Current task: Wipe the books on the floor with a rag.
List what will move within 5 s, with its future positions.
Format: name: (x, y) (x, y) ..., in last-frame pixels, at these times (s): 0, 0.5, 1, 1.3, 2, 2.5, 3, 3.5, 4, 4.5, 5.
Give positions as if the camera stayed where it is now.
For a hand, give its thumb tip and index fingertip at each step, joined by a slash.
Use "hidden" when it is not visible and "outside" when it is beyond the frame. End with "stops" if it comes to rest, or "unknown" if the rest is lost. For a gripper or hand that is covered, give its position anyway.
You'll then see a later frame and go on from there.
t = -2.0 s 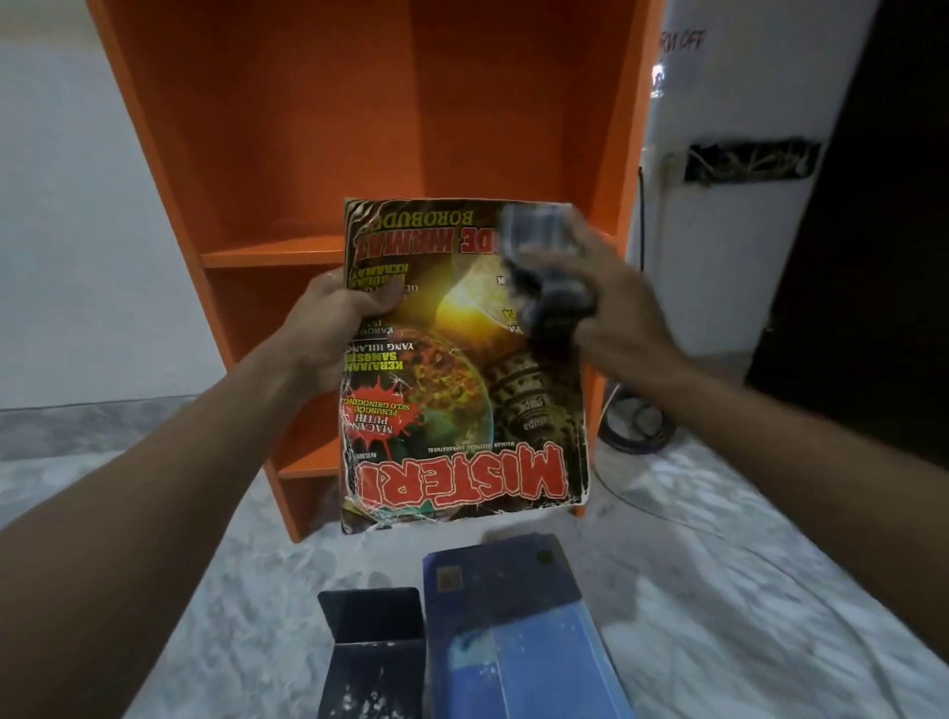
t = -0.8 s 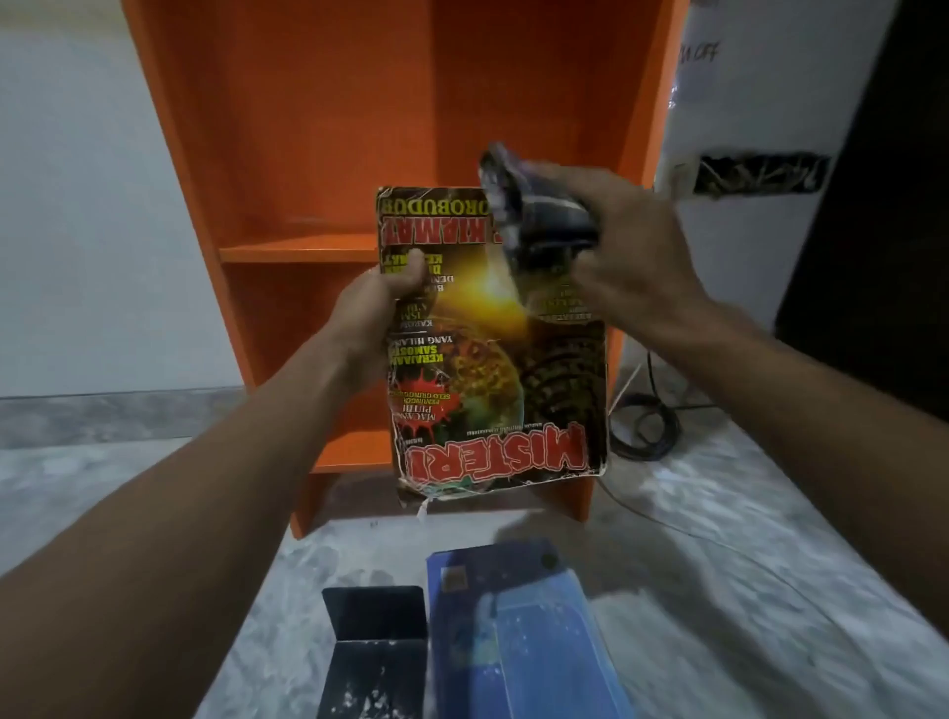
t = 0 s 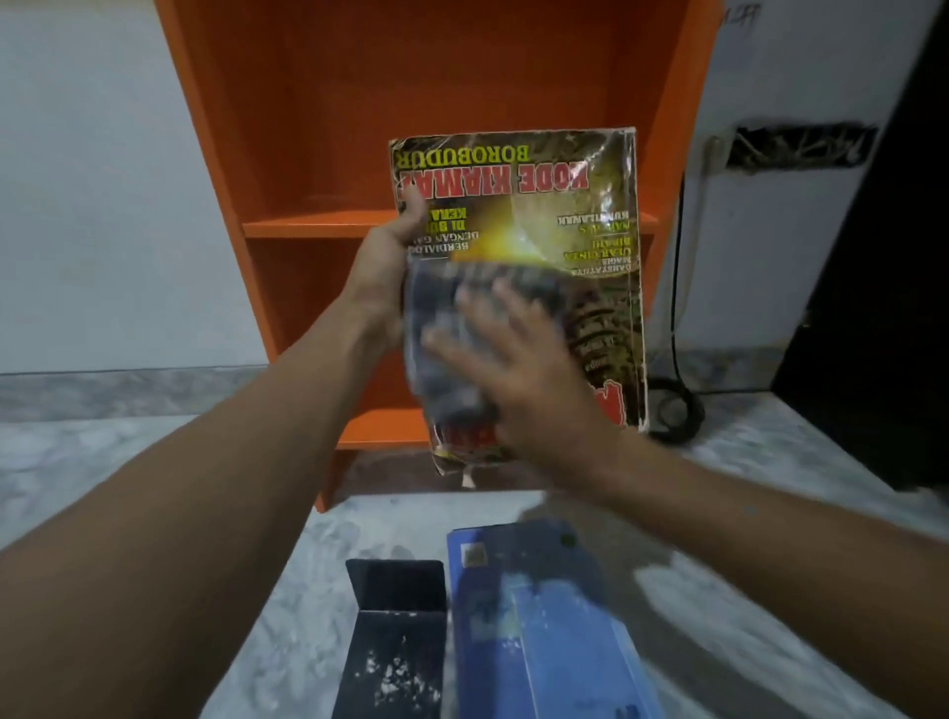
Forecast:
Misteri magazine: (522, 297) (515, 300) (495, 288) (501, 303) (493, 238) (506, 363) (460, 264) (340, 190) (292, 43) (290, 77) (266, 69)
gray plaid rag: (472, 338) (503, 218) (495, 635) (553, 699) (553, 658) stops
left hand: (428, 189)/(485, 230) (420, 190)/(480, 238) (396, 196)/(457, 222) (402, 216)/(458, 237) (364, 241)/(381, 232) (464, 370)/(466, 347) (407, 271)/(412, 263) (289, 282)/(293, 273) (232, 123)/(217, 136) (238, 131)/(226, 145) (237, 130)/(228, 144)
right hand: (494, 384)/(442, 329) (516, 245)/(505, 186) (519, 601)/(503, 611) (556, 657)/(548, 637) (597, 280)/(590, 269) (524, 263)/(516, 262) (531, 293)/(544, 278) (436, 215)/(434, 214) (377, 80)/(416, 82) (353, 115)/(376, 128) (292, 143)/(295, 152)

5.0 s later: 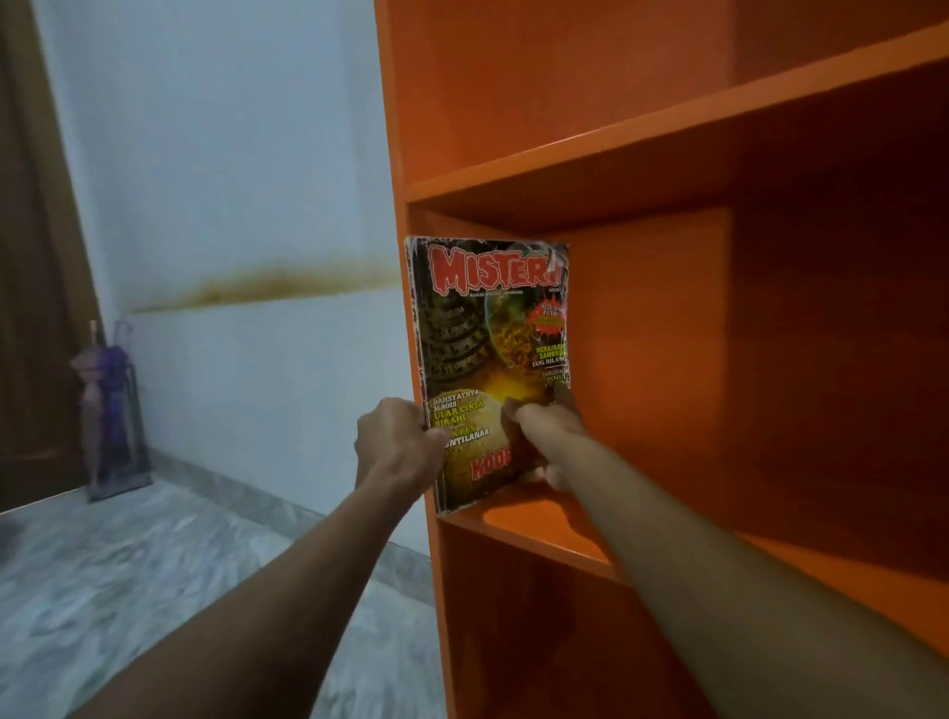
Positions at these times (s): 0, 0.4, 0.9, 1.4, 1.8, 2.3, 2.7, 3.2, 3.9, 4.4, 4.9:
Misteri magazine: (489, 363) (479, 364) (467, 369) (447, 420) stops
left hand: (447, 424)/(436, 437) (443, 426)/(425, 444) (447, 513)/(415, 506) outside outside outside outside outside outside (599, 684)/outside (600, 668)/(650, 708)
right hand: (508, 415)/(511, 422) (500, 426)/(514, 407) (486, 448)/(490, 445) outside outside outside outside outside outside outside outside

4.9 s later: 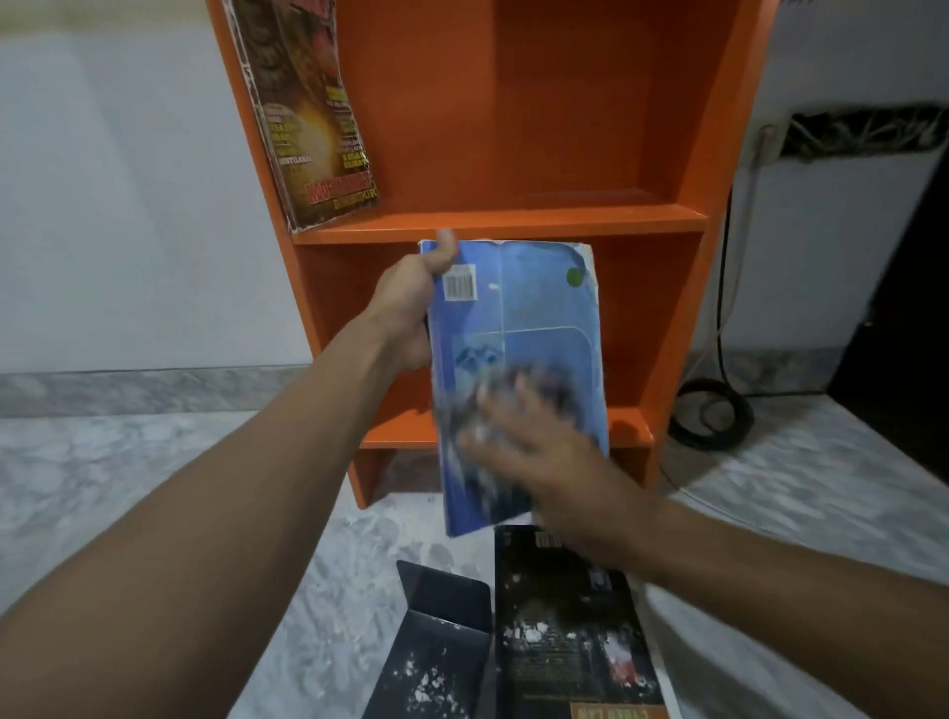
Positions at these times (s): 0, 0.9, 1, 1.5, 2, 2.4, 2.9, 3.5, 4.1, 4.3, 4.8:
gray plaid rag: (512, 430) (487, 334) (464, 331) (547, 395) (609, 320) (685, 341) (604, 380) (590, 302) (551, 273) (531, 576) (535, 351)
blue math textbook: (516, 378) (450, 399) (478, 399) (448, 381) (539, 347) (548, 368) (480, 337) (526, 357) (538, 345) (502, 305) (548, 342)
left hand: (463, 230)/(486, 267) (408, 243)/(433, 278) (424, 235)/(455, 271) (394, 235)/(413, 260) (483, 202)/(497, 247) (465, 288)/(486, 289) (422, 270)/(421, 264) (469, 257)/(479, 257) (472, 231)/(499, 249) (426, 209)/(470, 226) (462, 203)/(524, 237)
right hand: (527, 468)/(457, 429) (527, 353)/(491, 299) (512, 369)/(463, 291) (566, 390)/(529, 374) (565, 391)/(566, 374) (599, 373)/(580, 374) (613, 412)/(572, 350) (554, 350)/(531, 282) (548, 302)/(536, 231) (533, 561)/(477, 540) (525, 395)/(489, 338)

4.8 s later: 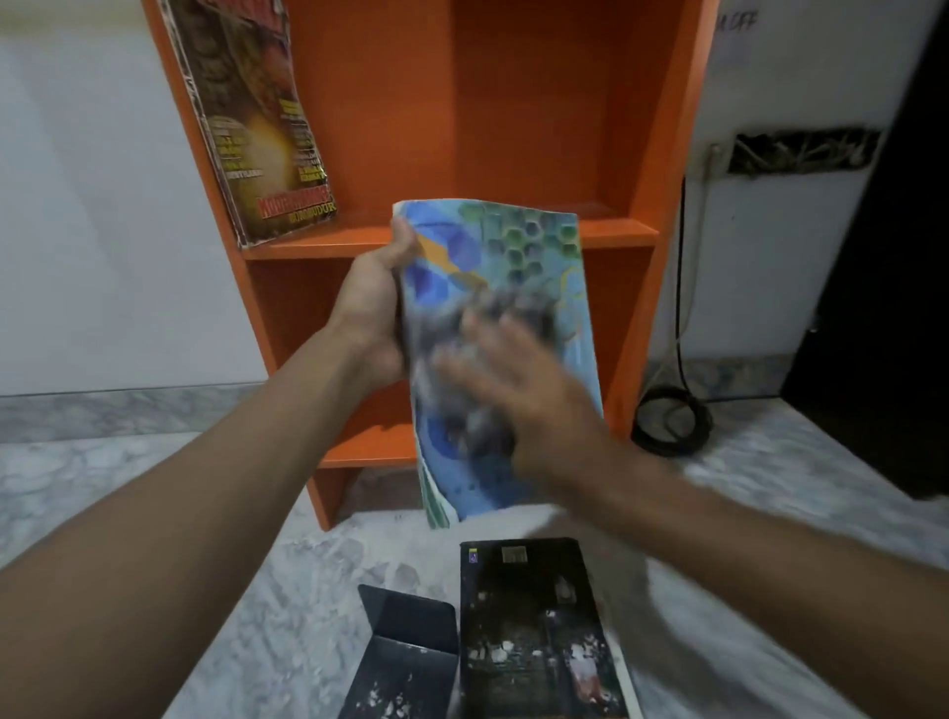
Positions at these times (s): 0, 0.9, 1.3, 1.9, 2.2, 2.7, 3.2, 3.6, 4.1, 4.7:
gray plaid rag: (477, 371) (492, 604) (558, 712) (559, 701) stops
blue math textbook: (497, 359) (486, 334) (473, 364) (430, 365) (412, 296) (299, 106) (265, 72) (285, 99) (260, 102) (255, 93)
left hand: (412, 219)/(476, 252) (398, 208)/(413, 261) (385, 249)/(393, 305) (327, 238)/(352, 293) (346, 283)/(363, 286) (268, 193)/(270, 190) (234, 156)/(217, 164) (256, 170)/(234, 177) (254, 176)/(210, 173) (258, 176)/(230, 187)
right hand: (481, 411)/(442, 355) (520, 581)/(491, 591) (553, 683)/(522, 629) (497, 389)/(494, 386) (494, 326)/(489, 313) (391, 133)/(408, 139) (347, 110)/(359, 115) (340, 134)/(345, 140) (315, 179)/(321, 177) (302, 198)/(302, 189)

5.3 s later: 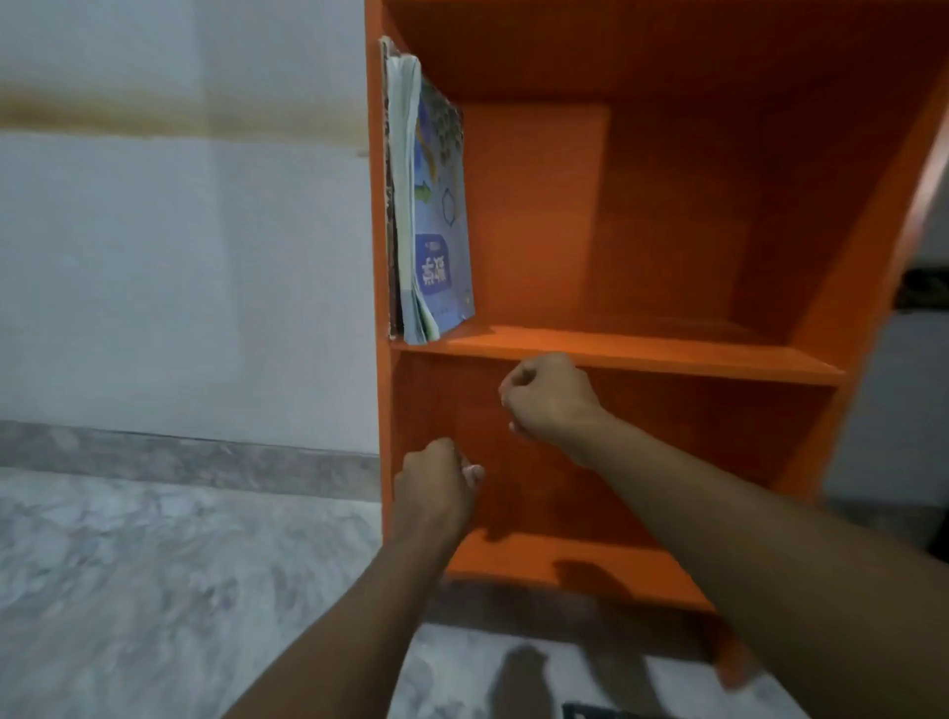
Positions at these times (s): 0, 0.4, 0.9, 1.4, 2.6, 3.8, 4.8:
gray plaid rag: outside outside outside outside (920, 341) (764, 526) (779, 517)
black Cyber Law book: (608, 713) (608, 713) outside outside (793, 618) (778, 658) (702, 648)
left hand: (478, 459)/(470, 472) (594, 675)/(582, 674) outside outside/(599, 701) (715, 416)/(712, 428) (668, 398)/(693, 458) (616, 406)/(639, 459)
right hand: (518, 388)/(503, 403) outside outside outside (879, 372)/(892, 388) (758, 566)/(729, 463) (787, 545)/(768, 453)

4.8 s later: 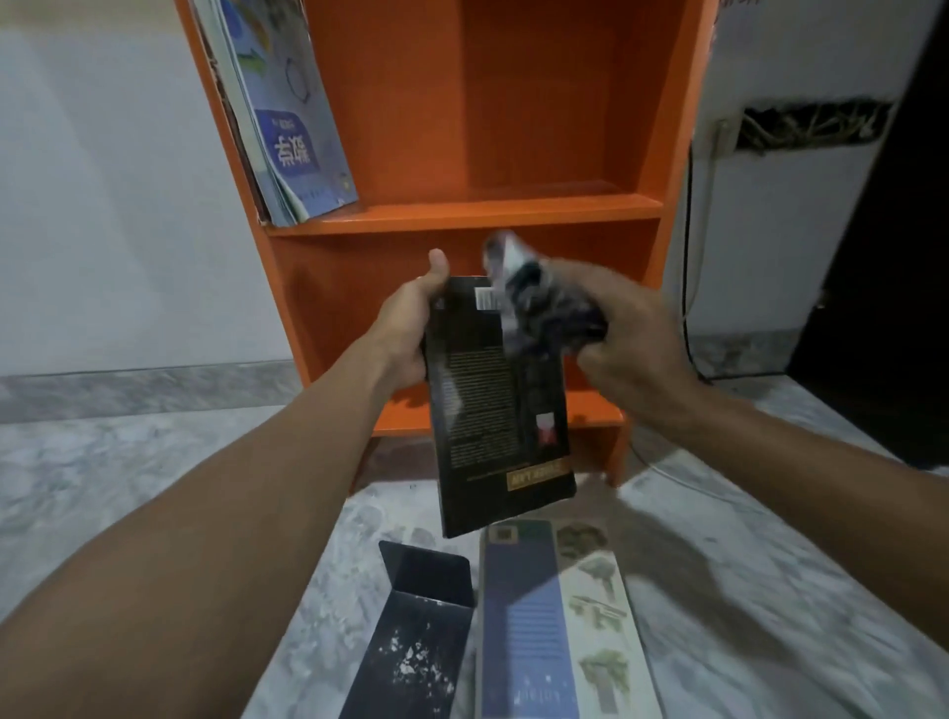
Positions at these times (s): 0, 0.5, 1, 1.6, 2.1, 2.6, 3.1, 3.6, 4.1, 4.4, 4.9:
gray plaid rag: (537, 299) (525, 595) (531, 607) (488, 404) (515, 309) (624, 279) (594, 299) (614, 193) (582, 302) (536, 382) (546, 250)
black Cyber Law book: (497, 403) (484, 370) (476, 368) (515, 369) (523, 361) (534, 323) (516, 334) (502, 349) (497, 361) (539, 340) (536, 350)
left hand: (446, 248)/(484, 296) (422, 228)/(462, 263) (425, 219)/(473, 261) (459, 205)/(505, 252) (469, 187)/(495, 241) (475, 237)/(493, 278) (458, 228)/(470, 247) (460, 244)/(476, 258) (457, 251)/(476, 269) (492, 235)/(513, 259) (478, 237)/(519, 270)
right hand: (570, 331)/(547, 260) (535, 570)/(496, 554) (543, 604)/(501, 600) (505, 451)/(461, 420) (513, 362)/(506, 290) (555, 334)/(570, 307) (616, 353)/(574, 283) (644, 240)/(639, 139) (609, 320)/(597, 254) (562, 410)/(502, 369) (576, 309)/(545, 223)

